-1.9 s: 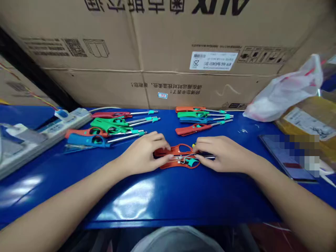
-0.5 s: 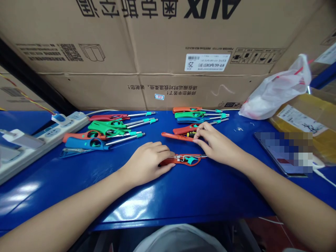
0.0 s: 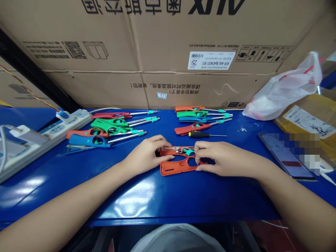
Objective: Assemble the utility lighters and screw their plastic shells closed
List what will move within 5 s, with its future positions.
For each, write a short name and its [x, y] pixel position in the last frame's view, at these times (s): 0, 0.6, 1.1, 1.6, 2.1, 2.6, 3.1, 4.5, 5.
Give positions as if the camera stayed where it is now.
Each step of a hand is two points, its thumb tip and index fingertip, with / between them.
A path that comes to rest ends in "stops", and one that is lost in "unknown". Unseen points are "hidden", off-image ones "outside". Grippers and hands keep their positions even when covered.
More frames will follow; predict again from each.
orange lighter shell half: [180, 167] [182, 168] [182, 168] [182, 168] [182, 168] [182, 168] [182, 173] [184, 174] [184, 165]
orange lighter shell half: [178, 150] [178, 149] [179, 145] stops
clear lighter gas tank: [170, 149] [171, 149] [172, 154] [171, 158] [172, 155] [175, 153] [178, 151] [173, 147] [172, 145]
metal lighter nozzle tube with wires: [215, 153] [224, 147] [208, 152] [218, 150] [217, 151] [225, 151] [235, 152] hidden hidden
green lighter trigger: [189, 152] [188, 150] [191, 155] [190, 157] [189, 155] [194, 154] [191, 157] [194, 155] [200, 144]
left hand: [172, 156]/[173, 149] [171, 151]/[172, 149] [173, 156]/[174, 155] [175, 164]/[176, 157] [171, 155]/[173, 155] [172, 156]/[174, 155] [173, 154]/[178, 151] [165, 154]/[177, 151] [175, 167]/[178, 164]
right hand: [198, 168]/[201, 167] [192, 150]/[192, 150] [197, 155]/[192, 151] [207, 153]/[208, 153] [203, 152]/[201, 151] [201, 153]/[200, 150] [190, 151]/[191, 153] [198, 157]/[193, 156] [200, 146]/[199, 144]

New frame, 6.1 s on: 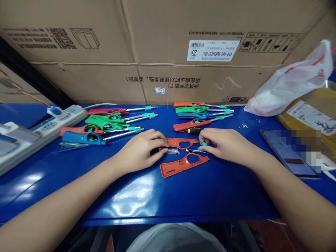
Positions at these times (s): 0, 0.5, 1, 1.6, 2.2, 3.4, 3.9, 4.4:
orange lighter shell half: [176, 143] [176, 143] [176, 143] [181, 138] stops
left hand: [167, 149]/[170, 148] [167, 153]/[166, 149] [163, 149]/[168, 148] [169, 151]/[176, 143] [170, 171]/[170, 165] [170, 148]/[168, 150] [173, 148]/[171, 158] [172, 165]/[174, 149]
right hand: [202, 147]/[205, 145] [201, 136]/[201, 138] [197, 139]/[193, 140] [206, 141]/[206, 139] [205, 149]/[202, 144] [185, 149]/[183, 143] [183, 159]/[179, 152] [184, 153]/[183, 151]

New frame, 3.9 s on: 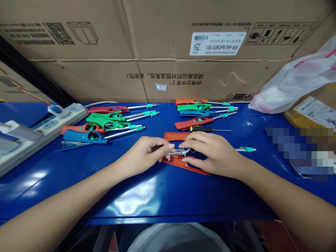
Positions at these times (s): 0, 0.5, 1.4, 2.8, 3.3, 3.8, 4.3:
orange lighter shell half: [182, 162] [182, 162] [181, 159] [180, 154] [181, 157] [182, 159] [185, 163]
clear lighter gas tank: [176, 152] [178, 149] [175, 161] [170, 157] [169, 159] [169, 154] [167, 144]
metal lighter nozzle tube with wires: [238, 150] [238, 150] [238, 150] hidden hidden [249, 148] [214, 149]
left hand: [175, 146]/[173, 157] [175, 164]/[176, 147] [172, 164]/[176, 156] [170, 160]/[174, 157] [173, 162]/[172, 159] [176, 157]/[176, 156] [170, 147]/[174, 142]
right hand: [186, 158]/[181, 150] [187, 152]/[185, 150] [183, 165]/[179, 158] [208, 140]/[204, 140] [194, 149]/[195, 145] [194, 144]/[195, 144] [194, 149]/[194, 151]

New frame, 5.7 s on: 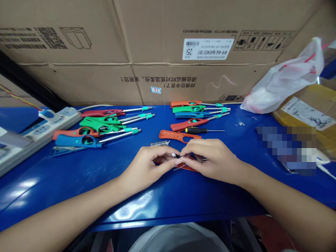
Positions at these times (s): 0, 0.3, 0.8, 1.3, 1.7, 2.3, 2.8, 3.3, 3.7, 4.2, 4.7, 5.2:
orange lighter shell half: [181, 166] [181, 166] [179, 160] [174, 152] [173, 152] [172, 152] [173, 151] [173, 151] [174, 153] [173, 156] stops
metal lighter nozzle tube with wires: [205, 160] [217, 157] [208, 160] [207, 154] [199, 154] [197, 154] [211, 155] [211, 155] [211, 155] [211, 155] [211, 155] hidden
green lighter trigger: [198, 144] [198, 144] [198, 144] [198, 144] [198, 144] [199, 144] [199, 144] [198, 145] [197, 144] [183, 152] [188, 145] [184, 154]
left hand: [182, 162]/[183, 158] [175, 158]/[178, 154] [175, 165]/[181, 154] [169, 159]/[175, 151] [169, 159]/[175, 152] [169, 154]/[170, 155] [168, 156]/[171, 152] [167, 156]/[169, 156] [170, 155]/[172, 155] [171, 154]/[176, 152] stops
right hand: [182, 158]/[182, 158] [207, 160]/[205, 159] [208, 162]/[206, 163] [204, 153]/[199, 158] [202, 153]/[206, 160] [196, 152]/[198, 157] [201, 143]/[197, 141] [201, 148]/[201, 146] [198, 148]/[196, 143] [184, 155]/[181, 153] [184, 141]/[184, 144] [183, 156]/[184, 151]

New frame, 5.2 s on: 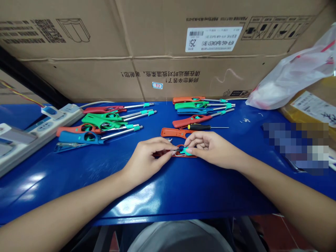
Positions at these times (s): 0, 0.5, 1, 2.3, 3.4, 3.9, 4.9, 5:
left hand: [175, 152]/[178, 150] [175, 152]/[181, 149] [176, 153]/[181, 149] [177, 151]/[179, 147] [177, 152]/[179, 148] [177, 153]/[179, 149] [179, 158]/[184, 147] [178, 162]/[184, 147]

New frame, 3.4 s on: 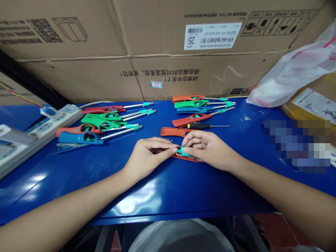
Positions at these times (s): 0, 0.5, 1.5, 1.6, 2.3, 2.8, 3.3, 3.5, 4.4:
metal lighter nozzle tube with wires: hidden hidden hidden hidden hidden [228, 174] [222, 175] [222, 176] [220, 182]
left hand: [177, 152]/[179, 147] [177, 152]/[179, 148] [178, 157]/[183, 146] [177, 161]/[183, 147] [176, 160]/[186, 151] [175, 159]/[182, 144] [174, 160]/[182, 142] [175, 158]/[183, 144] [175, 159]/[182, 149]
right hand: [180, 155]/[184, 147] [180, 154]/[184, 148] [185, 154]/[183, 150] [186, 153]/[184, 151] [186, 155]/[184, 153] [185, 152]/[184, 149] [183, 153]/[184, 147] [182, 153]/[184, 149] [183, 158]/[182, 154]

